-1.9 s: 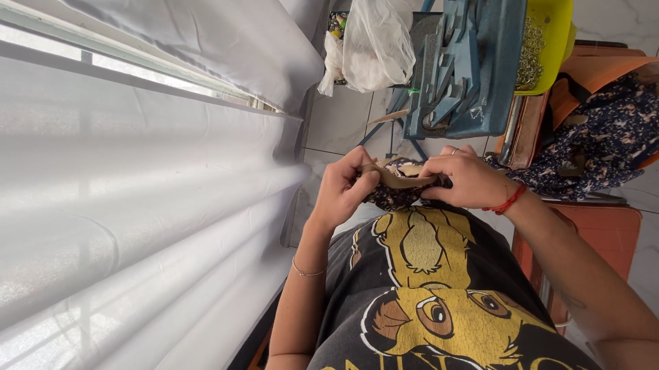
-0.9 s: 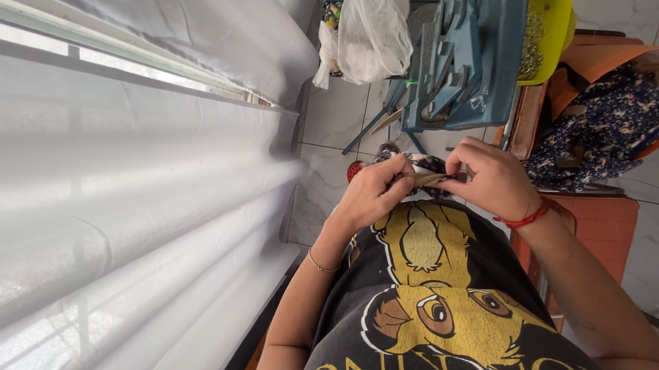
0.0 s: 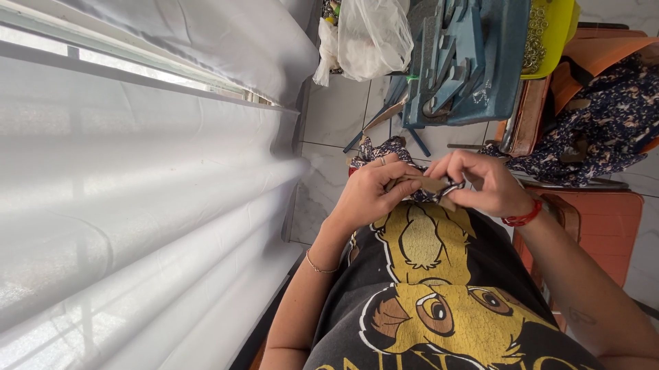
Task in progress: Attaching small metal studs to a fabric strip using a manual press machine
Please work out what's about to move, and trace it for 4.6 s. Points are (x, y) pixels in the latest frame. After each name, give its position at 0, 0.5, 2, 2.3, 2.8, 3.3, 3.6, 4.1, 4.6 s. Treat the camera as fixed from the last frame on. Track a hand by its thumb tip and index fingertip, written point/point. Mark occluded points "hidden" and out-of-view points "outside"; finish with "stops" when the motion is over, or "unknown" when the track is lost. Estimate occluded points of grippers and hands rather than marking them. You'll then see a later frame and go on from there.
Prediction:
navy floral fabric strip with tan trim: (428, 185) (425, 178) (410, 130) (413, 136) (399, 171) (429, 182) (439, 168) (443, 165) (427, 168)
left hand: (420, 184)/(423, 179) (416, 173)/(419, 170) (406, 117)/(399, 125) (408, 122)/(397, 126) (343, 161)/(343, 140) (424, 182)/(402, 168) (438, 172)/(429, 171) (455, 179)/(438, 169) (427, 191)/(421, 194)
right hand: (447, 196)/(458, 189) (435, 186)/(430, 167) (418, 94)/(427, 95) (423, 104)/(426, 91) (461, 157)/(462, 142) (450, 170)/(442, 161) (459, 161)/(454, 156) (462, 156)/(460, 151) (445, 172)/(448, 162)

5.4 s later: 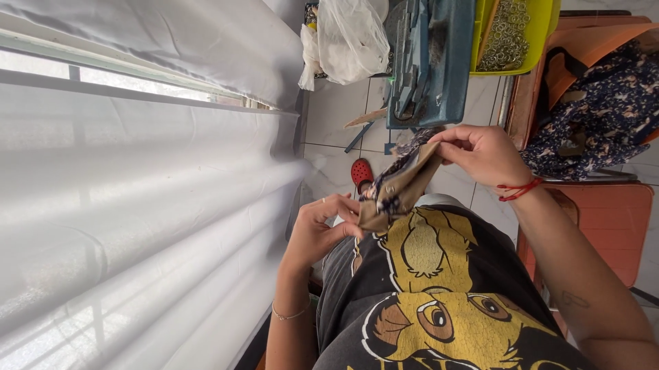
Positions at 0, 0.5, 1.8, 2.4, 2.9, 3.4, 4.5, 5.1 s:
navy floral fabric strip with tan trim: (399, 185) (399, 184) (420, 169) (409, 167) (414, 172) (415, 169) (409, 165) (399, 166)
left hand: (369, 229)/(356, 225) (393, 172)/(372, 136) (413, 167)/(403, 173) (401, 165)/(401, 165) (403, 166)/(402, 166) (402, 167)/(397, 173) (397, 161)/(395, 161) (389, 151)/(391, 154)
right hand: (437, 145)/(433, 138) (410, 149)/(404, 149) (468, 39)/(471, 46) (455, 74)/(459, 77) (417, 121)/(413, 103) (485, 18)/(489, 13) (418, 95)/(421, 86) (402, 106)/(410, 93)

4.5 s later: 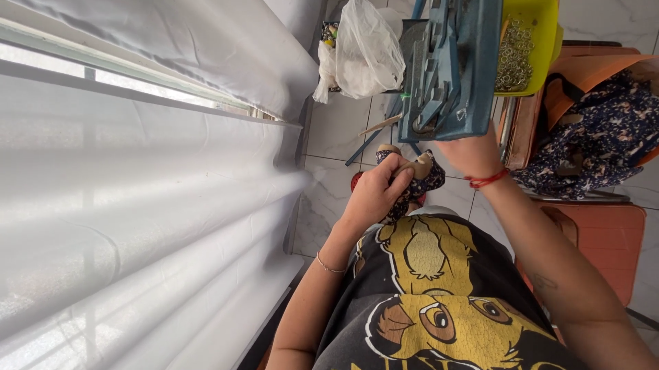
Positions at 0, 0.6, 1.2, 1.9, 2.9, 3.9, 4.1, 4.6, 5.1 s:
navy floral fabric strip with tan trim: (420, 177) (410, 177) (407, 163) (396, 150) (411, 170) (451, 181) (454, 171) (450, 173) (438, 174)
left hand: (409, 172)/(407, 173) (402, 162)/(403, 166) (397, 134)/(394, 140) (399, 128)/(391, 132) (371, 142)/(367, 148) (441, 175)/(443, 169) (436, 170)/(440, 164) (429, 168)/(432, 169) (416, 166)/(421, 160)
right hand: (430, 111)/(433, 103) (415, 121)/(423, 108) (417, 122)/(419, 122) (406, 107)/(415, 109) (449, 204)/(449, 189) (466, 194)/(461, 182) (463, 142)/(467, 141) (465, 67)/(471, 74) (458, 74)/(468, 79)

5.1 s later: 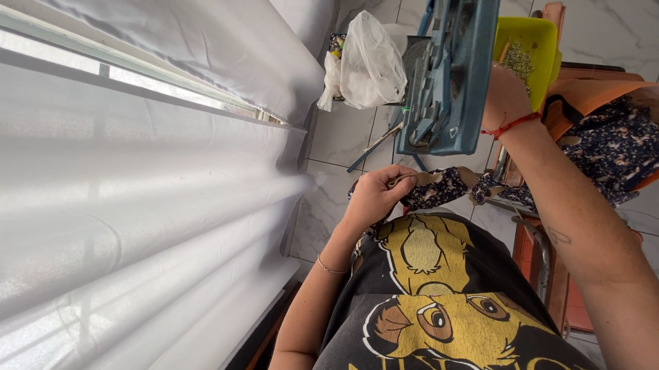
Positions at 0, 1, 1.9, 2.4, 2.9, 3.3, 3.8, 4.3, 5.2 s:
navy floral fabric strip with tan trim: (432, 188) (428, 191) (432, 189) (430, 189) (425, 190) (425, 189) (415, 171) (410, 163) (403, 163)
left hand: (412, 180)/(417, 174) (410, 180)/(414, 176) (410, 181)/(413, 185) (409, 181)/(411, 185) (407, 181)/(412, 177) (406, 181)/(410, 177) (400, 156)/(401, 156) (398, 143)/(391, 154) (398, 147)/(391, 151)
right hand: (459, 92)/(469, 97) (422, 151)/(422, 137) (496, 75)/(495, 74) (487, 82)/(492, 86) (446, 132)/(447, 131) (426, 160)/(422, 161) (421, 147)/(422, 148) (415, 132)/(421, 132) (406, 132)/(414, 137)

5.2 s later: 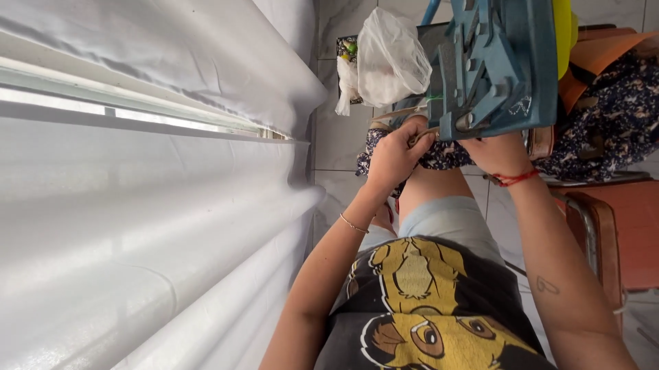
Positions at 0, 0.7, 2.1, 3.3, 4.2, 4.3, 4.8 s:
navy floral fabric strip with tan trim: (441, 153) (478, 175) (473, 176) (471, 178) (471, 169) (471, 171) (465, 173)
left hand: (431, 138)/(423, 144) (465, 169)/(460, 175) (470, 172)/(463, 171) (470, 172)/(463, 171) (466, 167)/(459, 174) (464, 168)/(457, 175) (462, 169)/(456, 169)
right hand: (441, 121)/(449, 125) (484, 63)/(505, 79) (461, 133)/(457, 140) (452, 138)/(446, 119) (504, 57)/(508, 53) (500, 60)/(506, 59) (456, 104)/(465, 107)

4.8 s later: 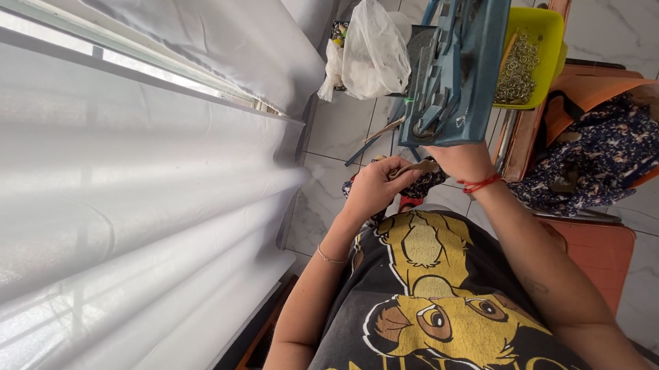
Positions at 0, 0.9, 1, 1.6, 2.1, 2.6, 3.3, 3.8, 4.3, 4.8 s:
navy floral fabric strip with tan trim: (420, 178) (414, 175) (417, 185) (400, 196) (410, 192) (420, 188) (417, 177) (412, 159) stops
left hand: (417, 173)/(414, 173) (415, 180)/(412, 180) (419, 192)/(410, 183) (380, 209)/(366, 189) (386, 197)/(379, 203) (390, 211)/(395, 188) (404, 160)/(408, 158) (403, 137)/(400, 140) (397, 131)/(390, 143) (395, 133)/(375, 143)
right hand: (429, 109)/(437, 114) (412, 182)/(412, 160) (416, 186)/(416, 175) (432, 196)/(436, 192) (442, 182)/(441, 183) (448, 176)/(447, 176) (415, 160)/(420, 155) (419, 122)/(437, 108) (423, 132)/(444, 105) (413, 131)/(433, 106)

